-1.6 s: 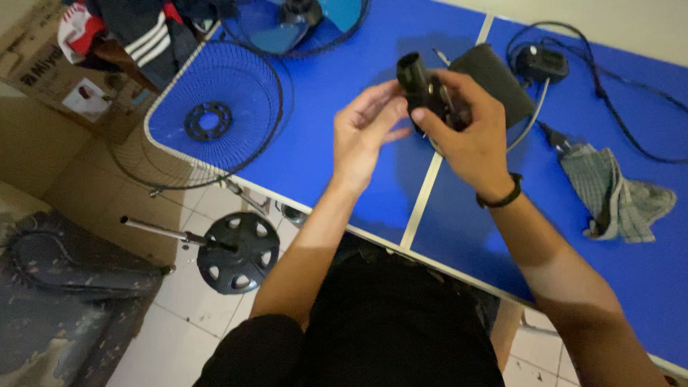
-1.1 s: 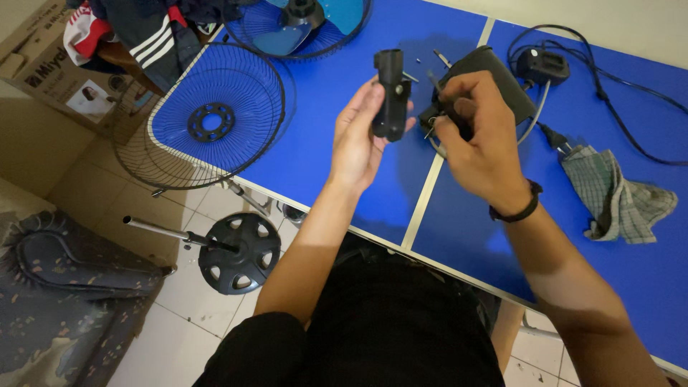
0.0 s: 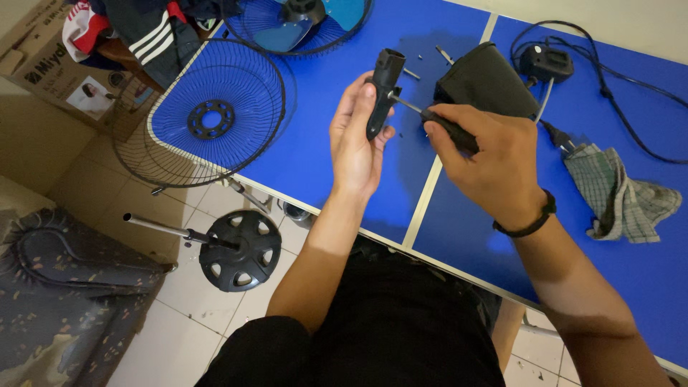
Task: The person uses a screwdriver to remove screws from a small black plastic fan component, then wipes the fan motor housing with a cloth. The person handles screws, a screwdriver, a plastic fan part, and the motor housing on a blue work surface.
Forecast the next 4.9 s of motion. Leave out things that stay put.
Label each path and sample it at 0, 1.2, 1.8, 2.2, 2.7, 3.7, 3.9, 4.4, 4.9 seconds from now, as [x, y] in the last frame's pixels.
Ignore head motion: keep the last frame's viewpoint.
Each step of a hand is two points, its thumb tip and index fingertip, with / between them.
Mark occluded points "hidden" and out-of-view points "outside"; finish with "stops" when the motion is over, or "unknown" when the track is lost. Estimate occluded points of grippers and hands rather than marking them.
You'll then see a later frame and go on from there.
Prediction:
black-handled screwdriver: [441, 123] [436, 126] [447, 122] [432, 134] stops
left hand: [365, 89]/[376, 75] [397, 102]/[382, 76] [398, 110]/[380, 74] [400, 117]/[392, 65] [399, 118]/[396, 67] [405, 119]/[397, 71] [407, 122]/[398, 68] [398, 112]/[392, 63] [403, 118]/[395, 73]
right hand: [428, 127]/[435, 112] [432, 131]/[435, 113] [443, 120]/[424, 119] [444, 126]/[407, 138] [433, 138]/[414, 123] [433, 134]/[409, 127] [433, 137]/[417, 119] [427, 130]/[412, 114] [432, 136]/[413, 118]

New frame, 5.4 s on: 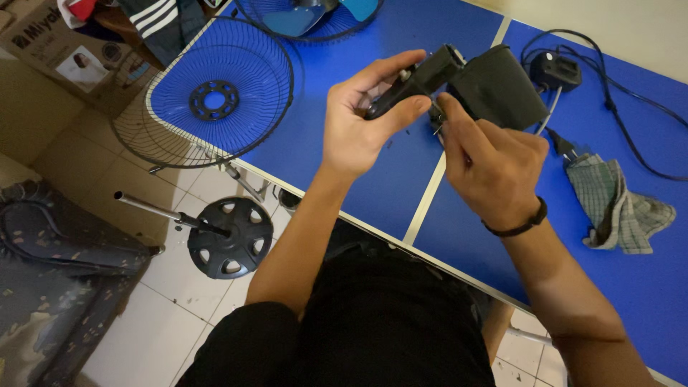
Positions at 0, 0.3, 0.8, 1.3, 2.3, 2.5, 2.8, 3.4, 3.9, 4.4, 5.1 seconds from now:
black plastic fan neck joint: [416, 82] [412, 83] [406, 83] [454, 106] [478, 86] [473, 91] [463, 86] [431, 75] [406, 88] [410, 76] [417, 73]
black-handled screwdriver: [442, 116] [439, 117] [479, 90] [510, 99] [538, 104] [533, 108] [531, 102] [508, 125] [490, 114] [482, 116] [496, 117]
left hand: [424, 107]/[420, 57] [424, 103]/[417, 61] [422, 96]/[399, 52] [450, 125]/[451, 98] [453, 115]/[431, 45] [447, 117]/[438, 60] [440, 111]/[427, 67] [408, 97]/[393, 72] [444, 100]/[444, 65] [406, 80]/[423, 52] [414, 87]/[424, 58]
right hand: [446, 123]/[442, 101] [445, 114]/[442, 98] [470, 97]/[469, 112] [479, 104]/[505, 99] [494, 103]/[534, 96] [490, 106]/[534, 92] [507, 85]/[526, 95] [515, 100]/[521, 108] [473, 124]/[490, 102] [502, 104]/[499, 108] [487, 116]/[485, 103]

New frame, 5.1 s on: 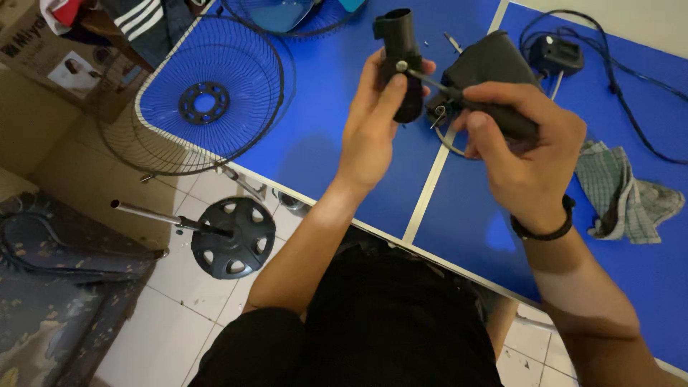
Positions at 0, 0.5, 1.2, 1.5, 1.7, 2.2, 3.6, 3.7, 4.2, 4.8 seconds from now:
black-handled screwdriver: [484, 108] [489, 109] [483, 125] [473, 118] [467, 118] [471, 124] [448, 99] [446, 99] [437, 111] [443, 112]
left hand: [397, 79]/[407, 47] [418, 83]/[399, 42] [418, 87]/[398, 43] [410, 84]/[391, 31] [408, 80]/[393, 36] [395, 72]/[412, 44] [409, 74]/[419, 40] [411, 72]/[422, 37] [408, 83]/[415, 42] [405, 79]/[410, 39]
right hand: [474, 107]/[472, 93] [482, 109]/[479, 94] [470, 121]/[472, 106] [464, 115]/[463, 95] [460, 121]/[455, 85] [454, 119]/[453, 96] [462, 110]/[431, 98] [457, 112]/[437, 97] [442, 122]/[437, 92] [437, 115]/[430, 85]

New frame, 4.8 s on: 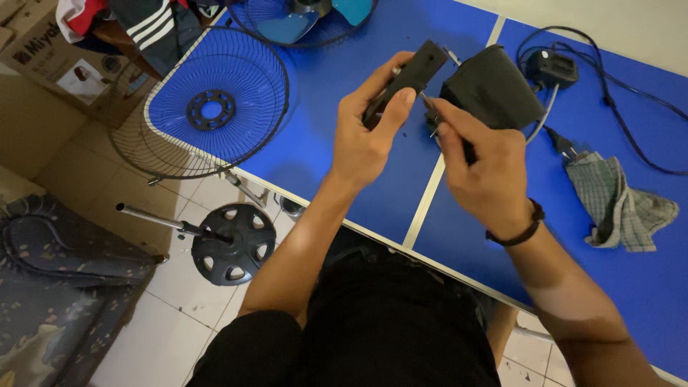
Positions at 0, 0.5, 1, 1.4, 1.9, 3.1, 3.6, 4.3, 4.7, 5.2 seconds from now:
black plastic fan neck joint: [406, 83] [411, 81] [403, 67] [391, 90] [388, 100] [385, 106] [377, 110] [385, 109] stops
black-handled screwdriver: [446, 125] [456, 127] [443, 110] [481, 120] [479, 87] [432, 141] [430, 147] [454, 164] stops
black fan motor housing: [492, 90] [492, 90] [492, 90] [492, 90] [492, 90] [492, 90] [492, 90] [492, 90] [555, 80] [546, 73]
left hand: [411, 93]/[416, 56] [409, 91]/[415, 59] [383, 70]/[404, 72] [368, 83]/[406, 85] [391, 106]/[391, 94] [380, 105]/[364, 123] [379, 112]/[360, 99] [384, 117]/[367, 97] [439, 120]/[426, 103] [474, 124]/[454, 116]
right hand: [440, 127]/[434, 98] [444, 128]/[436, 102] [439, 111]/[437, 90] [486, 96]/[459, 122] [481, 93]/[471, 95] [425, 145]/[427, 143] [427, 152]/[438, 147] [450, 125]/[461, 121] [519, 91]/[547, 78] [487, 127]/[541, 56]

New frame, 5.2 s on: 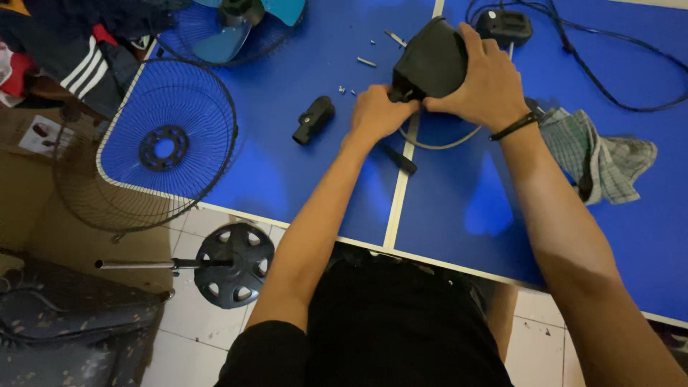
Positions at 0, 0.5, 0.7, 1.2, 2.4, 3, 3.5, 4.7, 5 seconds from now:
black fan motor housing: [433, 60] [432, 48] [442, 42] [442, 47] [449, 80] [432, 82] [435, 87] [434, 46] [455, 49]
left hand: [417, 106]/[398, 100] [397, 88]/[385, 59] [401, 84]/[387, 54] [432, 83]/[400, 28] [449, 100]/[422, 30] [473, 110]/[415, 31] [476, 103]/[423, 36] [473, 85]/[418, 20] [474, 89]/[418, 23]
right hand: [430, 107]/[465, 22] [410, 104]/[492, 8] [410, 96]/[498, 11] [434, 73]/[494, 10] outside/[526, 25] outside [395, 24]/[433, 24] unknown

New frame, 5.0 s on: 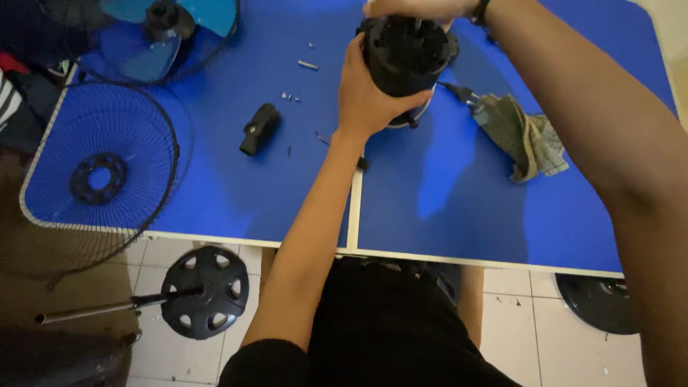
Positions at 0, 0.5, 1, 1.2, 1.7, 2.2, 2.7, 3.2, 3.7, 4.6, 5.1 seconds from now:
black fan motor housing: [404, 59] [404, 64] [405, 64] [405, 64] [410, 68] [419, 54] [407, 62] [398, 73] stops
left hand: [426, 89]/[365, 30] [426, 94]/[368, 32] [424, 98]/[369, 36] [426, 96]/[367, 35] [419, 105]/[379, 29] [443, 97]/[377, 33] [418, 102]/[392, 35] [433, 96]/[385, 33] [432, 94]/[388, 31] [428, 97]/[389, 29] [428, 102]/[391, 28]
right hand: [380, 23]/[398, 13] [368, 45]/[399, 24] [369, 44]/[401, 12] [368, 43]/[404, 16] [384, 24]/[423, 13] [437, 1]/[458, 26] [424, 49]/outside [434, 97]/[378, 34] [430, 89]/[380, 22] [426, 86]/[369, 14] [433, 98]/[389, 21]

